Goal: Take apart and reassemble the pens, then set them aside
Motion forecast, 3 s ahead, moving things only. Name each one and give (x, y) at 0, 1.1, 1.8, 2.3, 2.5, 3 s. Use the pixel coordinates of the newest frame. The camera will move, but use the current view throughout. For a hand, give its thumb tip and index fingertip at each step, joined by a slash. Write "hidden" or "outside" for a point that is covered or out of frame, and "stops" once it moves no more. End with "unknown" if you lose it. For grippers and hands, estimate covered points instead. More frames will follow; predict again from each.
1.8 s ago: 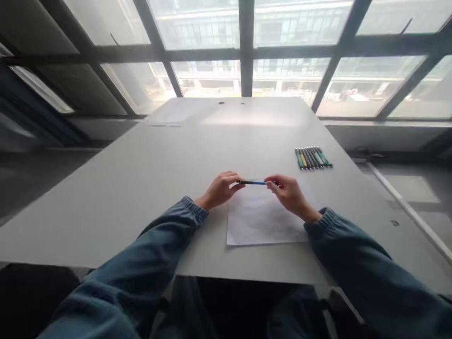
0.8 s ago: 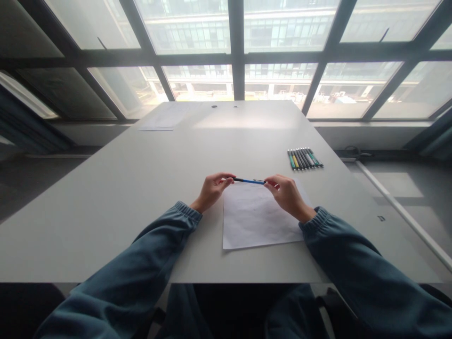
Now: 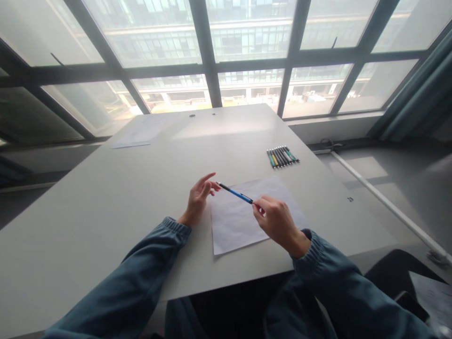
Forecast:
blue and black pen: (237, 194) (296, 154) stops
white sheet of paper: (252, 215) (252, 215) (252, 215) (253, 209) (251, 205) (250, 205)
left hand: (211, 183)/(214, 173) (222, 188)/(225, 186) (223, 189)/(227, 191) (229, 203)/(231, 192) (225, 199)/(227, 189) (227, 201)/(225, 187)
right hand: (255, 205)/(255, 214) (304, 160)/(302, 162) (301, 162)/(303, 164) (295, 156)/(294, 157) (266, 171)/(261, 163) (250, 193)/(245, 182)

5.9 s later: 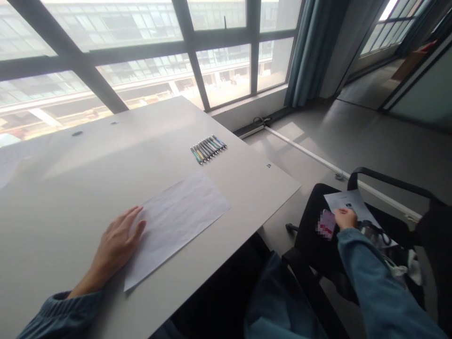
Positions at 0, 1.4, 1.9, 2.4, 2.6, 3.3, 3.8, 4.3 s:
bunch of assorted pens: (209, 150) (209, 150) (209, 150) (209, 150) (209, 150) (205, 152) (208, 146) (103, 188)
left hand: (143, 222)/(143, 208) (147, 225)/(147, 210) (146, 226)/(145, 211) (147, 226)/(147, 213) (148, 226)/(148, 212) (133, 225)/(135, 213) (131, 218)/(132, 206) (78, 205)/(69, 188)
right hand: (332, 204)/(336, 206) (171, 191)/(170, 192) (169, 190)/(167, 191) (180, 174)/(178, 169) (201, 147)/(210, 135) (201, 157)/(209, 140) (208, 153)/(211, 146) (98, 196)/(101, 191)

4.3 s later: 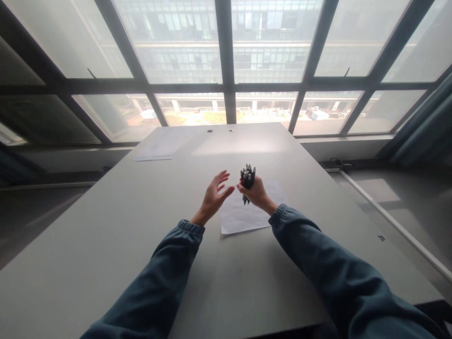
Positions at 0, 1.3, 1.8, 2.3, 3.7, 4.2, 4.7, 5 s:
bunch of assorted pens: (247, 183) (176, 217) (155, 207) (167, 190) (165, 196) (165, 194) (166, 194) (169, 193)
left hand: (233, 187)/(226, 172) (192, 218)/(189, 217) (161, 192)/(162, 193) (175, 193)/(171, 189) (161, 186)/(159, 190) (172, 194)/(162, 184) (168, 189)/(162, 181) (178, 188)/(161, 180)
right hand: (237, 185)/(238, 182) (181, 232)/(174, 214) (175, 226)/(180, 204) (179, 220)/(177, 217) (182, 219)/(180, 218) stops

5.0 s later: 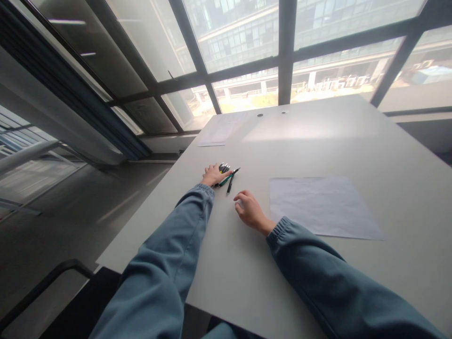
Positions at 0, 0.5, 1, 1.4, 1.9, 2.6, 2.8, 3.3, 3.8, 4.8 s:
yellow and black pen: hidden hidden hidden hidden hidden hidden hidden (219, 178) (221, 169) (308, 174)
left hand: (231, 171)/(218, 163) (231, 172)/(222, 163) (225, 176)/(226, 165) (232, 177)/(221, 163) (230, 173)/(220, 169) (221, 178)/(221, 179) (227, 181)/(226, 180) (220, 178)/(217, 181) (221, 168)/(221, 175) (291, 175)/(288, 172)
right hand: (237, 204)/(233, 202) (237, 204)/(233, 202) (237, 204)/(233, 202) (237, 204)/(233, 202) (237, 204)/(233, 202) (237, 204)/(233, 202) (237, 204)/(233, 202) (237, 204)/(233, 203) (237, 201)/(232, 200) (325, 174)/(321, 169)

